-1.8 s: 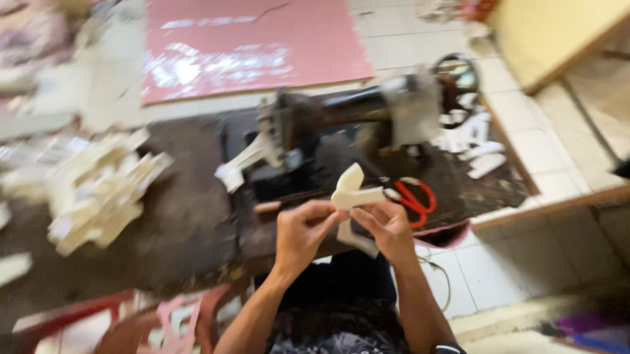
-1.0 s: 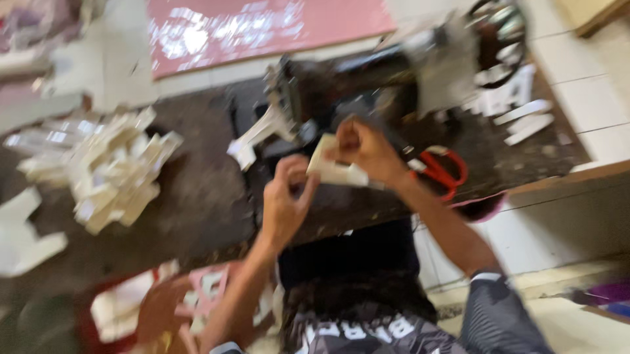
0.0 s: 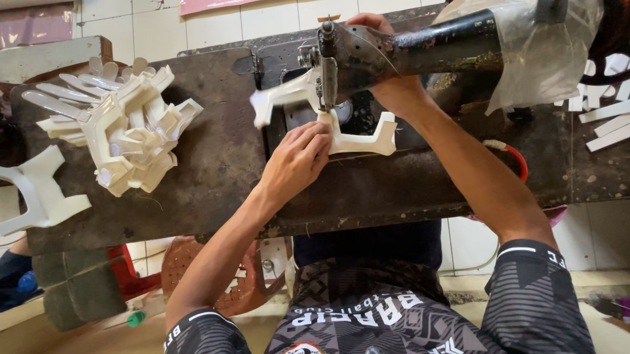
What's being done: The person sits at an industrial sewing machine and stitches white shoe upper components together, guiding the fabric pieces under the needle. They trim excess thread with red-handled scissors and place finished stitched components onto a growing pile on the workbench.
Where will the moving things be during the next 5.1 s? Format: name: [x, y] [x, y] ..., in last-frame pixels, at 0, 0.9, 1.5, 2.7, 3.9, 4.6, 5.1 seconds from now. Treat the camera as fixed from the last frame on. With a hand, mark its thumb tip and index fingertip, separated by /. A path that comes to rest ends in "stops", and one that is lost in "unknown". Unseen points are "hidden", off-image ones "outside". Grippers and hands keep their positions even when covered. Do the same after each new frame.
white shoe upper piece: [356, 141] [357, 131] [356, 124] [356, 124] [363, 102] [353, 122] [352, 124]
white shoe upper piece with strap: [288, 93] [288, 93] [275, 51] [84, 97] hidden hidden hidden
red-handled scissors: [497, 155] [464, 154] [413, 148] [435, 151] [477, 158] stops
left hand: [328, 147]/[328, 139] [327, 135]/[325, 129] [313, 73]/[321, 51] [68, 85]/[47, 104] [344, 123]/[344, 103] [359, 139]/[363, 119] [359, 141]/[359, 119]
right hand: [343, 69]/[348, 32] [456, 160]/[469, 138] [399, 165]/[427, 140] [442, 157]/[460, 132] [358, 115]/[358, 102] [382, 86]/[377, 79] [362, 91]/[362, 89]

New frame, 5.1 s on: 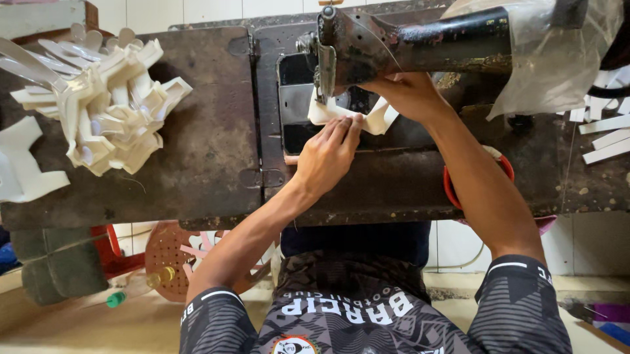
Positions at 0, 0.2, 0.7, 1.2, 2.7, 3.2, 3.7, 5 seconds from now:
white shoe upper piece: [348, 117] [349, 117] [344, 124] [337, 129] [340, 115] [339, 103] [330, 101] [296, 118]
left hand: [354, 136]/[356, 113] [352, 136]/[356, 112] [336, 141]/[342, 126] [322, 134]/[327, 121] [325, 133]/[338, 116] [324, 129]/[325, 117] [320, 116]/[313, 89] [328, 125]/[316, 106]
right hand: [362, 83]/[362, 81] [362, 88]/[368, 95] [361, 88]/[374, 101] [353, 161]/[363, 144] [360, 135]/[353, 123] [349, 145]/[337, 132] [356, 77]/[361, 85] [351, 84]/[345, 86]

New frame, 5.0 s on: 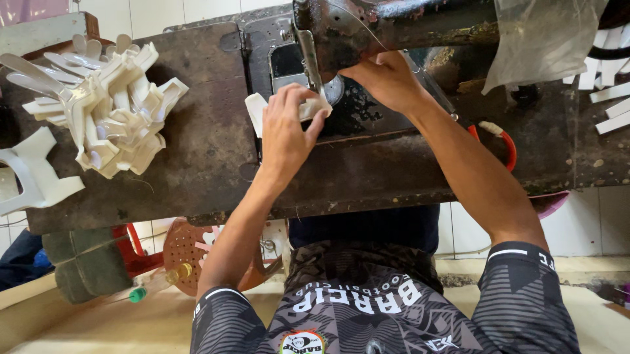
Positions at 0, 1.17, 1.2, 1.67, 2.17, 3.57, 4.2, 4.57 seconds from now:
white shoe upper piece: [287, 108] [275, 70] [275, 69] [276, 66] [273, 67] [272, 79] stops
white rounded strap: hidden hidden hidden hidden hidden outside [555, 156] [501, 163]
small white velcro tab: hidden hidden hidden hidden hidden hidden [565, 149] [505, 155]
black sewing machine handwheel: [612, 22] [617, 15] [618, 14] [618, 8] [621, 5] outside stops
left hand: [323, 114]/[310, 95] [305, 94]/[297, 74] [295, 88]/[289, 69] [263, 60]/[247, 45] [262, 60]/[242, 43] [560, 178]/[590, 165] [531, 169]/[538, 157] [498, 172]/[492, 160]
right hand: [346, 71]/[339, 74] outside outside outside outside outside [557, 172]/[585, 166] [505, 177]/[531, 169]

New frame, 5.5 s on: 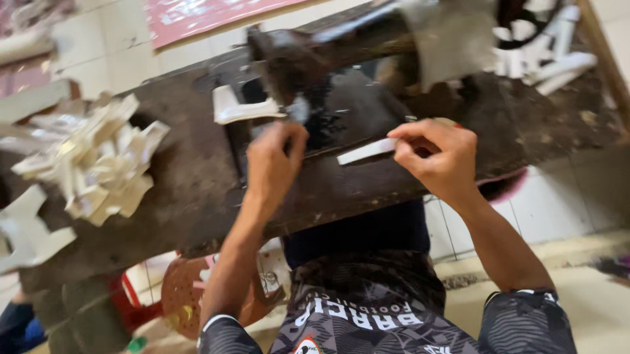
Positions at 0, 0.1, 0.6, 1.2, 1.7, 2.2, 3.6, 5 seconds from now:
white shoe upper piece: [242, 108] [241, 106] [273, 125] [275, 124] [269, 118] [270, 117] [305, 147] [263, 90]
small white velcro tab: [395, 142] [348, 131] [305, 119] [294, 120] [289, 115] [290, 116] [281, 119] [281, 119]
black sewing machine handwheel: [525, 14] [525, 14] [525, 14] [525, 14] [525, 14] hidden [513, 23] [513, 23]
left hand: [302, 135]/[297, 132] [265, 118]/[262, 115] [289, 145]/[286, 126] [288, 147]/[286, 135] [285, 146]/[289, 115] [284, 147]/[290, 117] [305, 142]/[286, 119] [291, 132]/[275, 119]
right hand: [400, 139]/[396, 130] [356, 124]/[353, 120] [310, 113]/[309, 110] [304, 128]/[306, 114] [344, 108]/[345, 89] unknown

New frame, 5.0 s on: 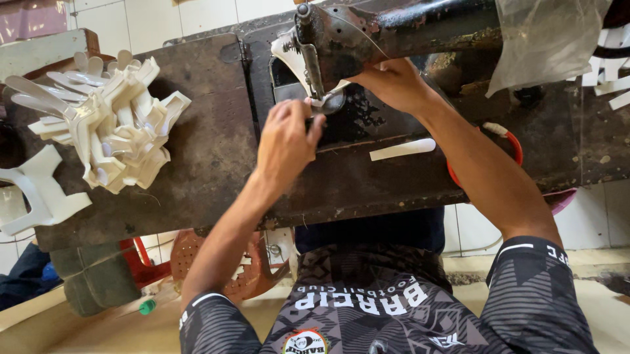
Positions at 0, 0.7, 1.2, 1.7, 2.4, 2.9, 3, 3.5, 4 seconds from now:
white shoe upper piece: [296, 67] [272, 94] [331, 126] [340, 123] [347, 123] [314, 164] [310, 157] [283, 117] [288, 112]
white rounded strap: [403, 149] [403, 149] [403, 149] [403, 149] [403, 149] [403, 149] [403, 149] [396, 165] [386, 115]
small white velcro tab: [312, 102] hidden hidden [312, 105] [314, 106] [279, 145] [275, 140] [260, 103] [260, 100]
black sewing machine handwheel: [616, 22] [616, 22] [616, 22] [623, 10] outside outside outside outside outside
left hand: [321, 117]/[306, 101] [308, 117]/[303, 94] [355, 142]/[328, 112] [313, 104]/[294, 100] [311, 117]/[300, 126] [274, 157]/[266, 168] [271, 151]/[264, 162] [329, 123]/[319, 111] [325, 127]/[315, 112]
right hand: [347, 76]/[344, 77] [346, 76]/[342, 75] [554, 37]/[568, 20] outside outside outside outside [384, 195]/[398, 179] [376, 118]/[374, 101]

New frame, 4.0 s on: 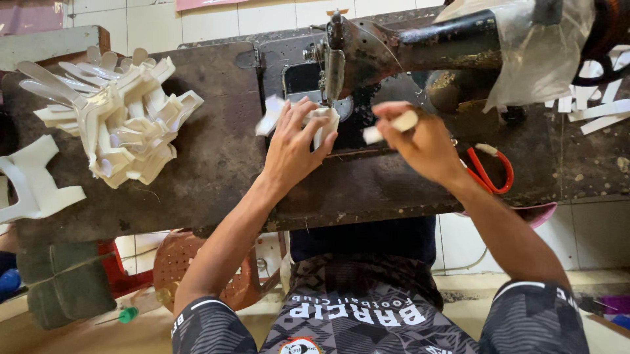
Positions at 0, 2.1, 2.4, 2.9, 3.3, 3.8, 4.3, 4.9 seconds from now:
white shoe upper piece: [298, 118] [291, 94] [295, 84] [295, 80] [293, 81] [291, 80] [328, 130] [329, 124]
white rounded strap: [390, 127] [356, 98] [355, 105] [347, 104] [345, 103] [342, 103] hidden hidden
small white velcro tab: [273, 104] [276, 78] [286, 66] [288, 62] [283, 64] [281, 65] hidden hidden
black sewing machine handwheel: [605, 41] hidden [592, 47] stops
left hand: [332, 134]/[324, 120] [323, 132]/[328, 111] [318, 130]/[321, 114] [317, 126]/[318, 113] [318, 123]/[318, 112] [319, 121]/[319, 107] [325, 128]/[323, 112] [319, 126]/[320, 116]

